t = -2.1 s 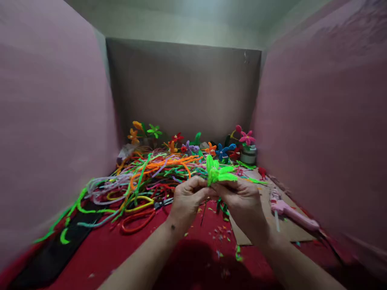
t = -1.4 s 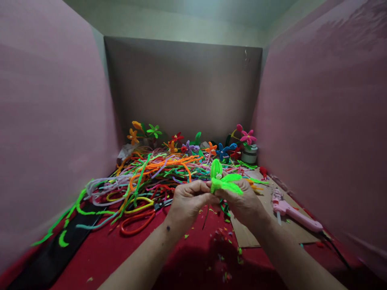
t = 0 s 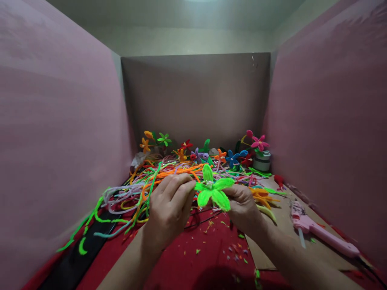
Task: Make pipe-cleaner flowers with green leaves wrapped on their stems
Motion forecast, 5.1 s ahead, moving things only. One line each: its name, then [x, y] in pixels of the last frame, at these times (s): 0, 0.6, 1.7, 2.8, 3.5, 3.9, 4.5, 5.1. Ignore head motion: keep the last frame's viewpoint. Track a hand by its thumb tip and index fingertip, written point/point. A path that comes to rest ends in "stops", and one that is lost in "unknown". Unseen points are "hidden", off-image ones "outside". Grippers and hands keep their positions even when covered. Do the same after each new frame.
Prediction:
bright green pipe-cleaner flower: [210, 188] [198, 217] [205, 198] [212, 206] [210, 188] [209, 191] [209, 192] [207, 203]
left hand: [191, 191]/[200, 187] [211, 201]/[209, 210] [198, 210]/[199, 199] [196, 191]/[211, 189] [207, 204]/[206, 204] [211, 200]/[209, 208] [214, 206]/[209, 212] [216, 217]/[209, 221]
right hand: [210, 197]/[205, 203] [202, 219]/[197, 232] [209, 205]/[209, 217] [216, 218]/[214, 233] [214, 199]/[213, 198] [214, 204]/[217, 202] [213, 207]/[217, 198] [213, 218]/[213, 206]

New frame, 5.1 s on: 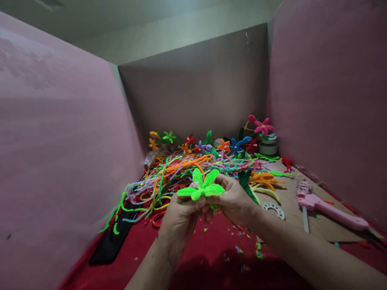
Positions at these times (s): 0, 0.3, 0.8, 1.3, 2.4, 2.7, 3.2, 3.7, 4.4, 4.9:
bright green pipe-cleaner flower: [201, 188] [200, 186] [204, 186] [206, 191] [205, 180] [200, 175] [183, 156] [200, 164] [215, 176] [212, 175]
left hand: [208, 198]/[204, 202] [209, 195]/[204, 198] [211, 193]/[213, 199] [216, 200]/[214, 202] [214, 189]/[211, 194] [210, 183]/[207, 188] [193, 160]/[193, 161] [206, 168]/[206, 169] [221, 185]/[221, 179] [217, 182]/[220, 180]
right hand: [205, 199]/[208, 190] [210, 197]/[208, 193] [210, 192]/[209, 188] [211, 198]/[210, 192] [213, 187]/[213, 181] [207, 182]/[208, 184] [258, 189]/[259, 191] [275, 212]/[259, 194] [231, 184]/[225, 176] [228, 184]/[224, 192]

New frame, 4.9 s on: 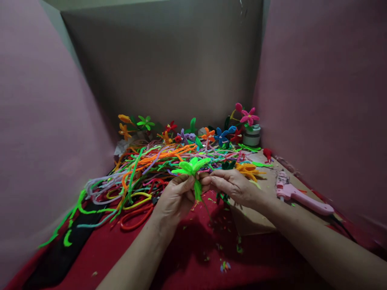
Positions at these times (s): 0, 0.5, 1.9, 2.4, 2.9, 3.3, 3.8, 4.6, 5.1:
bright green pipe-cleaner flower: [193, 169] [194, 171] [203, 177] [208, 183] [212, 174] [213, 173] [213, 172] [210, 175] [208, 178]
left hand: [198, 178]/[202, 175] [200, 176]/[202, 174] [211, 186]/[211, 186] [210, 193]/[212, 199] [213, 185]/[209, 187] [210, 190]/[214, 185] [210, 186]/[212, 179] [210, 184]/[208, 186] [206, 188]/[205, 195]
right hand: [211, 180]/[205, 188] [215, 176]/[215, 182] [208, 183]/[212, 199] [211, 193]/[211, 194] [210, 181]/[212, 187] [210, 181]/[210, 178] [212, 179]/[209, 175] [208, 185]/[211, 188] [210, 187]/[208, 187]

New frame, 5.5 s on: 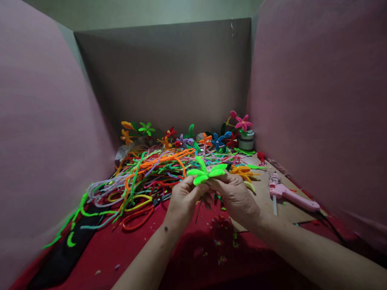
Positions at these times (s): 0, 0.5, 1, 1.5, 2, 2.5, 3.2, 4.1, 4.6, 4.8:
bright green pipe-cleaner flower: [206, 173] [203, 174] [202, 171] [200, 174] [205, 173] [216, 168] [218, 172] [211, 201] [215, 193] [217, 190]
left hand: [211, 186]/[210, 189] [201, 188]/[205, 195] [195, 180]/[187, 166] [200, 191]/[205, 183] [206, 189]/[210, 183] [221, 188]/[226, 176] [205, 175]/[206, 174] [218, 182]/[219, 183] [206, 177]/[213, 173] [203, 189]/[211, 187]
right hand: [208, 181]/[207, 187] [203, 187]/[206, 196] [203, 178]/[202, 188] [201, 182]/[205, 195] [209, 181]/[211, 192] [216, 177]/[224, 189] [218, 180]/[222, 188] [217, 206]/[219, 215] [217, 198]/[221, 209] [217, 196]/[218, 205]

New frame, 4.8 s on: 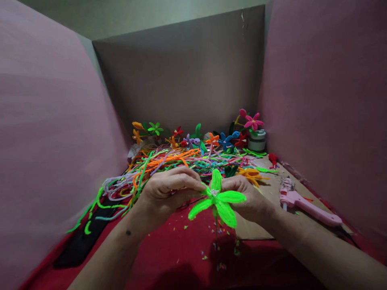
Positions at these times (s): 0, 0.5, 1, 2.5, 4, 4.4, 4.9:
bright green pipe-cleaner flower: [215, 196] [212, 200] [212, 209] [217, 208] [218, 166] [218, 164] [213, 162]
left hand: [200, 195]/[208, 194] [204, 188]/[206, 194] [215, 196]/[212, 204] [215, 197]/[227, 202] [223, 186]/[217, 178] [210, 178]/[212, 180] [213, 177]/[215, 183]
right hand: [215, 203]/[216, 211] [215, 207]/[215, 216] [216, 215]/[215, 223] [219, 217]/[216, 220] [217, 172]/[216, 175] [217, 170]/[215, 175] [212, 173]/[209, 167]

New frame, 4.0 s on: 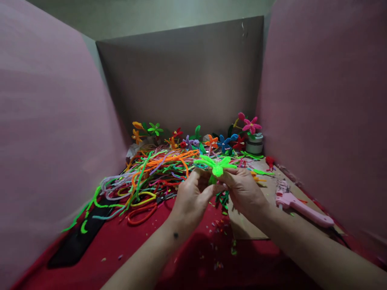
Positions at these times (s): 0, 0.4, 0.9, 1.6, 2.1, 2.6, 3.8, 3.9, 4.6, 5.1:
left hand: [221, 186]/[216, 179] [209, 179]/[211, 180] [211, 177]/[213, 184] [217, 178]/[218, 186] [210, 182]/[213, 184] [212, 178]/[211, 187] [214, 181]/[216, 189] [217, 184]/[214, 183] [211, 177]/[210, 186] [217, 183]/[215, 184]
right hand: [216, 172]/[215, 176] [216, 170]/[214, 175] [211, 174]/[208, 168] [216, 174]/[219, 178] [210, 181]/[208, 173] [214, 177]/[216, 176] stops

